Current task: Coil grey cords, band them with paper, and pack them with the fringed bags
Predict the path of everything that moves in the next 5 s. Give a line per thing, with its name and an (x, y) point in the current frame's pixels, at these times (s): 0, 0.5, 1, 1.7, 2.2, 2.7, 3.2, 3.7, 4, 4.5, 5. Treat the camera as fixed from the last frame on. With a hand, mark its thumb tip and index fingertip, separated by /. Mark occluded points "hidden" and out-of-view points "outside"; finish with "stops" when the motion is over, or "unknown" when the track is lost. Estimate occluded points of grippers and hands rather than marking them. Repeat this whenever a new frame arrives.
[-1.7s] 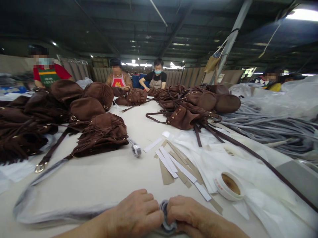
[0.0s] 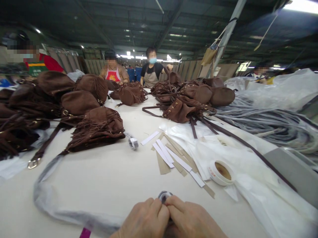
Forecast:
grey wrapped cord: (165, 200) (161, 214) (162, 195) (161, 207) (166, 202) (158, 196) (157, 207) (159, 197) (157, 205) (157, 194) (152, 202)
left hand: (160, 220)/(164, 219) (149, 215)/(151, 218) (158, 217)/(162, 215) (154, 210)/(153, 211) (157, 218)/(163, 213) (154, 212)/(158, 212) (144, 209)/(152, 204) (157, 213)/(157, 218) (148, 218)/(153, 215) (153, 212)/(156, 215) (143, 208)/(149, 208)
right hand: (170, 220)/(166, 219) (168, 227)/(173, 234) (170, 209)/(165, 211) (166, 212)/(168, 221) (172, 211)/(171, 219) (164, 218)/(160, 211) (163, 220)/(169, 223) (166, 211)/(162, 214) (163, 216)/(164, 224) (161, 214)/(159, 211) (161, 217)/(164, 216)

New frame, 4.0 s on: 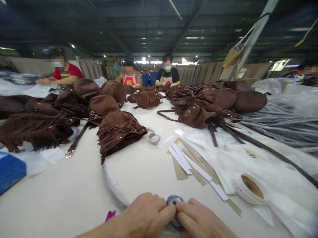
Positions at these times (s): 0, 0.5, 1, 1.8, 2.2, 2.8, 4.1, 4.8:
grey wrapped cord: (174, 208) (174, 198) (170, 204) (160, 199) (156, 192) (157, 194) (158, 183) (152, 181)
brown fringed bag: (120, 132) (121, 133) (121, 132) (120, 133) (119, 132) (120, 132) (119, 138) (119, 140)
left hand: (166, 219)/(171, 217) (171, 214)/(173, 217) (160, 208)/(167, 209) (142, 186)/(141, 193) (147, 200)/(156, 199) (147, 199)/(145, 205) (157, 194)/(156, 199) (148, 191)/(150, 194)
right hand: (180, 221)/(181, 229) (178, 218)/(176, 215) (178, 221)/(182, 221) (169, 214)/(171, 214) (161, 209)/(165, 209) (161, 209)/(169, 211) (165, 196)/(159, 195) (160, 201)/(152, 195)

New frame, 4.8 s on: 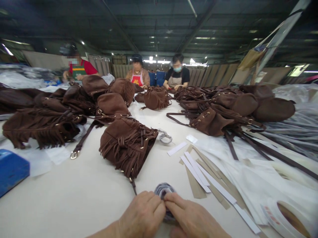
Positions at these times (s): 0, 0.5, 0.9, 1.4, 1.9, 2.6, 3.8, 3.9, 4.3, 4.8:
grey wrapped cord: (164, 196) (164, 202) (165, 189) (149, 165) (151, 169) (149, 171) (138, 165) stops
white paper strip: (177, 149) (177, 149) (177, 149) (177, 149) (177, 149) (177, 149) (173, 149) (173, 149) (176, 149) (180, 182)
left hand: (163, 214)/(164, 214) (159, 206)/(160, 208) (161, 197)/(164, 198) (144, 174)/(146, 175) (146, 179)/(149, 174) (144, 175)/(146, 178) (132, 164)/(139, 165) (132, 164)/(139, 165) (130, 163)/(138, 163) (131, 166)/(141, 165)
right hand: (174, 222)/(164, 213) (170, 220)/(174, 221) (170, 198)/(165, 199) (150, 170)/(153, 171) (148, 178)/(156, 160) (153, 171)/(153, 162) unknown

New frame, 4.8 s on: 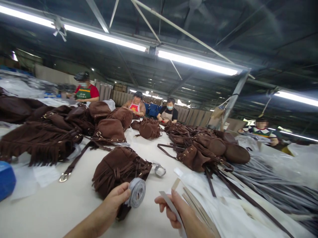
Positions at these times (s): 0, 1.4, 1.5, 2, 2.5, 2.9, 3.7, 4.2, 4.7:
grey wrapped cord: (137, 192) (139, 199) (140, 200) (147, 207) (150, 205) (150, 207) (151, 223) (150, 216) (150, 231)
brown fringed bag: (121, 172) (123, 175) (123, 175) (123, 175) (123, 175) (123, 175) (124, 178) stops
white paper strip: (172, 208) (157, 226) (153, 220) (155, 228) (144, 196) (158, 231) outside outside (148, 222)
left hand: (133, 189)/(138, 192) (140, 198)/(140, 202) (141, 201)/(141, 204) (141, 219)/(145, 217) (145, 216)/(147, 215) (144, 215)/(145, 219) (141, 235)/(147, 231) (144, 222)/(144, 219) outside/(153, 216)
right hand: (172, 189)/(160, 206) (144, 208)/(143, 204) (148, 219)/(144, 204) (148, 209)/(154, 214) (151, 206)/(157, 211) (153, 217)/(154, 214) (163, 229)/(157, 236) (159, 236)/(151, 236) outside

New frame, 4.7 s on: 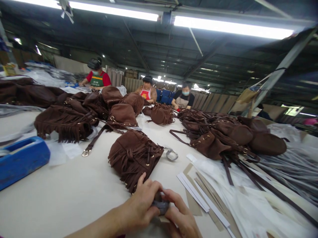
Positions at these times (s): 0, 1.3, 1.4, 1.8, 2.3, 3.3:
grey wrapped cord: (160, 204) (164, 201) (164, 201) (164, 200) (165, 198) (175, 207)
white paper strip: (158, 197) (163, 205) (164, 206) (165, 205) (167, 203) (177, 197)
left hand: (151, 211)/(163, 193) (157, 211)/(164, 204) (156, 212)/(164, 207) (155, 213)/(165, 205) (159, 209)/(165, 207) (168, 205)/(170, 209)
right hand: (169, 217)/(162, 219) (166, 211)/(170, 216) (165, 211)/(168, 214) (167, 210)/(164, 203) (169, 204)/(168, 208) (176, 198)/(174, 204)

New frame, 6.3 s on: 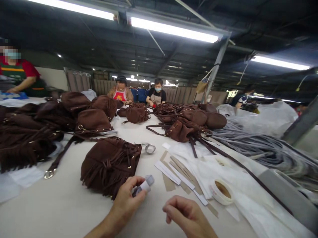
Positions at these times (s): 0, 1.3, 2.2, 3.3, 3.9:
white paper strip: (145, 186) (146, 191) (145, 187) (144, 188) (149, 196)
left hand: (146, 190)/(148, 185) (146, 190)/(148, 192) (144, 185)/(146, 185) (144, 187)/(147, 186) (143, 199)/(145, 191)
right hand: (162, 203)/(164, 216) (150, 199)/(152, 195) (150, 196)/(152, 192) (147, 194)/(145, 190) (155, 197)/(150, 196)

